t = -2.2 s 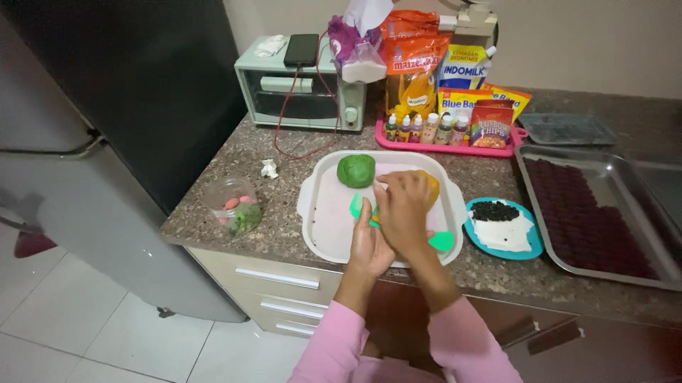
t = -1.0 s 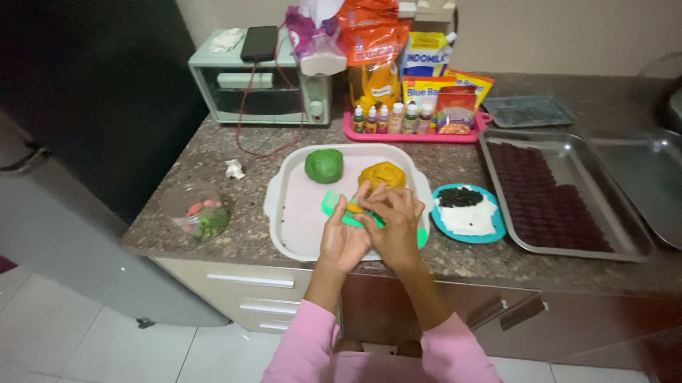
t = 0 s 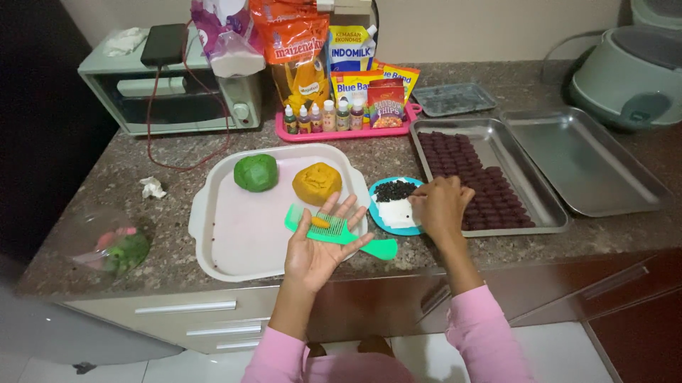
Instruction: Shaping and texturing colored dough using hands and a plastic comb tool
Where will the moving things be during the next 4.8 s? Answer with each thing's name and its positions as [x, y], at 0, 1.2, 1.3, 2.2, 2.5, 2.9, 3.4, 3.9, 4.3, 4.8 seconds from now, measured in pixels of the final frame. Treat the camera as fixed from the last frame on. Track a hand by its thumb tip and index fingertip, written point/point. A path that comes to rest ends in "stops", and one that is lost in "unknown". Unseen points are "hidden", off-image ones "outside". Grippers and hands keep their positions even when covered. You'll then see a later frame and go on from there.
right hand: [417, 199]/[414, 193] [403, 232]/[397, 232] [418, 232]/[410, 230] [414, 230]/[406, 228] [414, 227]/[410, 225] [418, 219]/[417, 217] [399, 224]/[400, 225] [395, 215]/[391, 215] [370, 207]/[370, 206] [316, 226]/[318, 224]

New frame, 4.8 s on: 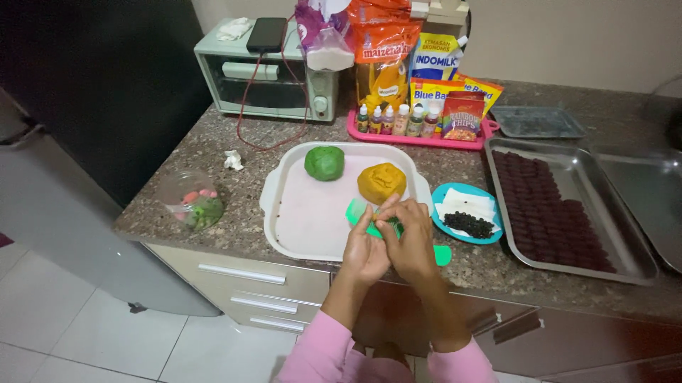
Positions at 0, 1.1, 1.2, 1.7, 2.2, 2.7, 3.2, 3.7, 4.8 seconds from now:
green plastic comb: [392, 231] [393, 230] [393, 231] [392, 229] [383, 232] [389, 230] [388, 230] [395, 226] [419, 217]
small yellow dough piece: [376, 217] [378, 219] [378, 220] [378, 220] [376, 221] [373, 215] [377, 219] [432, 196] [570, 194]
left hand: [367, 196]/[398, 198] [368, 204]/[395, 195] [367, 204]/[395, 195] [366, 205]/[393, 194] [365, 199]/[387, 199] [365, 197]/[383, 195] [366, 202]/[391, 192] [369, 201]/[399, 191] [398, 189]/[418, 182]
right hand: [378, 224]/[380, 222] [448, 226]/[444, 224] [449, 225]/[444, 224] [421, 211]/[421, 205] [376, 216]/[376, 211] [370, 221]/[368, 215] [378, 227]/[379, 216] [438, 203]/[435, 194] [590, 197]/[570, 190]

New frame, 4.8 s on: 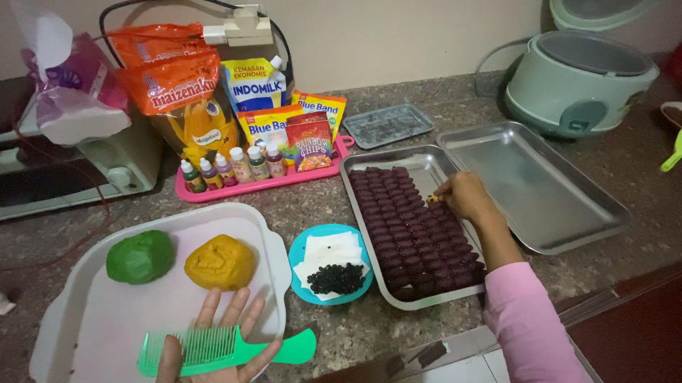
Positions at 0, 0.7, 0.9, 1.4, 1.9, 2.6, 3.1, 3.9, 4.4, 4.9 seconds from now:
green plastic comb: [226, 351] [227, 350] [223, 353] [193, 371] [186, 349] [186, 352] [184, 352] [183, 341] [177, 344] [173, 359]
small yellow dough piece: hidden hidden hidden hidden hidden [249, 246] [249, 237] outside hidden hidden
left hand: [173, 330]/[221, 289] [173, 334]/[220, 289] [166, 337]/[218, 290] [126, 360]/[176, 314] [130, 335]/[164, 305] [129, 340]/[162, 312] [127, 341]/[161, 312] [138, 329]/[174, 301] [135, 331]/[174, 301] [115, 347]/[161, 309]
right hand: [451, 197]/[432, 194] [444, 199]/[431, 195] [445, 194]/[437, 186] [284, 267]/[276, 258] [240, 257]/[235, 239] [242, 247]/[241, 247] [251, 242]/[249, 230] outside outside outside

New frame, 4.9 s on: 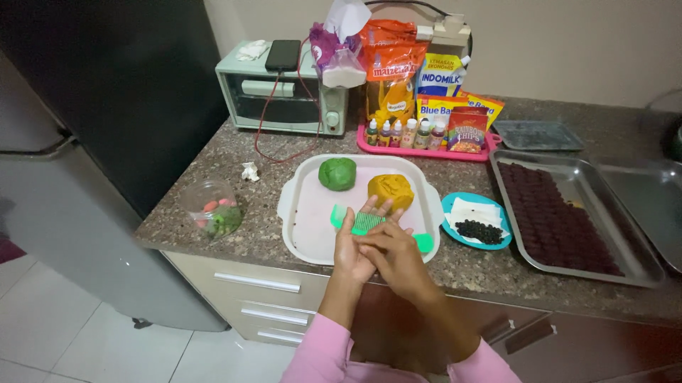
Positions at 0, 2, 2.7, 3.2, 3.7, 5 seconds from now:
green plastic comb: [377, 228] [392, 229] [398, 232] [401, 236] [401, 234] [393, 231]
left hand: [350, 206]/[378, 195] [348, 202]/[384, 190] [355, 197]/[388, 180] [352, 209]/[386, 194] [358, 209]/[394, 201] [353, 210]/[382, 202]
right hand: [360, 249]/[354, 241] [364, 201]/[359, 164] [374, 206]/[376, 173] [392, 205]/[391, 173] [443, 227]/[432, 221] [381, 246]/[377, 243]

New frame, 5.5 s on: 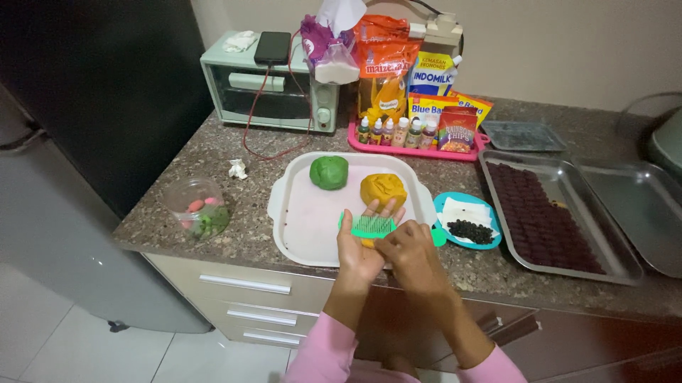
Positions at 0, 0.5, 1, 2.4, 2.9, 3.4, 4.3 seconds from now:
right hand: [380, 248]/[374, 247] [391, 182]/[391, 176] [374, 246]/[369, 234] [372, 243]/[368, 226] [369, 251]/[371, 247] [382, 246]/[379, 233] [386, 250]/[378, 242]

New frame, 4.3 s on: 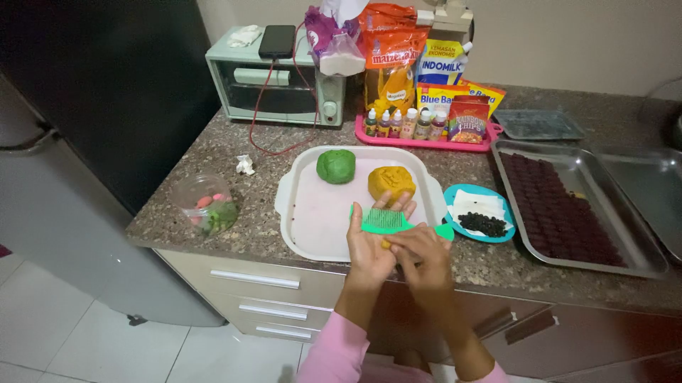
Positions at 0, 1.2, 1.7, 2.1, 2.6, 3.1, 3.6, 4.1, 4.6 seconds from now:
green plastic comb: [396, 224] [411, 237] [412, 236] [412, 239] [416, 242] [415, 238] [431, 244] [450, 252] [454, 256]
small yellow dough piece: [386, 244] hidden [392, 222] [391, 234] [394, 230] [396, 226] [410, 233] [430, 239] [437, 241]
left hand: [354, 203]/[388, 194] [381, 203]/[412, 198] [380, 204]/[405, 196] [377, 209]/[407, 200] [384, 209]/[413, 199] [384, 210]/[410, 200] [400, 217]/[426, 207] [418, 224]/[445, 216] [427, 227]/[453, 219]
right hand: [393, 244]/[385, 237] [388, 166]/[390, 166] [387, 225]/[388, 216] [386, 234]/[387, 226] [397, 188]/[395, 192] [403, 231]/[406, 215] [417, 243]/[424, 227] [430, 248]/[437, 238] [446, 241]/[450, 235]

